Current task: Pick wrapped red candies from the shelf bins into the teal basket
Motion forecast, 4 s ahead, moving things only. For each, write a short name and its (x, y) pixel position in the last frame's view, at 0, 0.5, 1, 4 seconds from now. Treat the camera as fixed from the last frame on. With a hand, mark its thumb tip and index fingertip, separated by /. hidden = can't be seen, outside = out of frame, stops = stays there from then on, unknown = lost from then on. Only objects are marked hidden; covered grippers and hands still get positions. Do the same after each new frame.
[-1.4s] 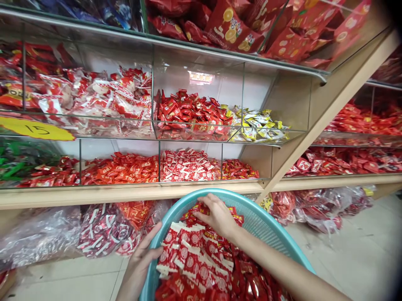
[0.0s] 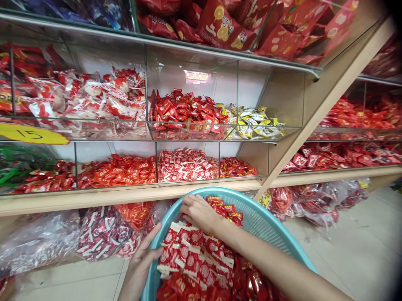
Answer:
right hand: (183, 217)/(184, 215) (193, 201)/(193, 201) (192, 210)/(194, 212) (238, 157)/(238, 154)

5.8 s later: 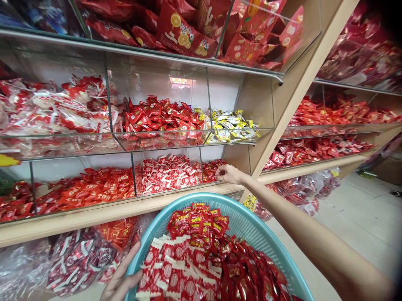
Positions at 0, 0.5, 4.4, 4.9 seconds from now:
right hand: (217, 178)/(217, 178) (224, 181)/(223, 175) (220, 212)/(221, 217) (222, 190)/(220, 189)

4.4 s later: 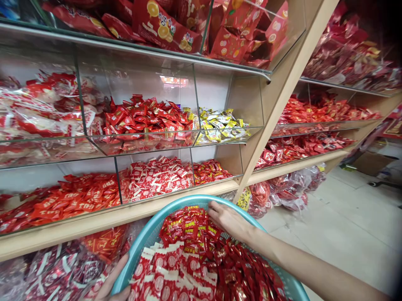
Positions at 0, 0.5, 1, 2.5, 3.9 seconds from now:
teal plastic basket: hidden hidden (208, 265) (208, 282) (211, 272)
small red wrapped candy: hidden hidden (219, 173) (209, 239) hidden
right hand: (213, 215)/(214, 219) (214, 192)/(212, 192) (218, 180)/(218, 175) (217, 239)/(215, 246) (219, 177)/(222, 173)

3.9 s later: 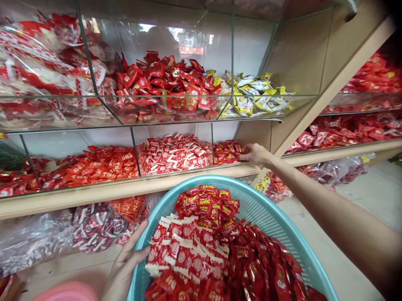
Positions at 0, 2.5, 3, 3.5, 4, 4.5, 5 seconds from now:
small red wrapped candy: (239, 153) (222, 207) hidden hidden hidden hidden hidden
small red wrapped candy: hidden hidden hidden (238, 150) (239, 170) (225, 202) (223, 200)
right hand: (238, 158)/(241, 154) (229, 224)/(226, 221) (237, 161)/(236, 159) (233, 158)/(241, 152) (242, 176)/(243, 179) (231, 214)/(231, 209) (229, 208)/(228, 209)

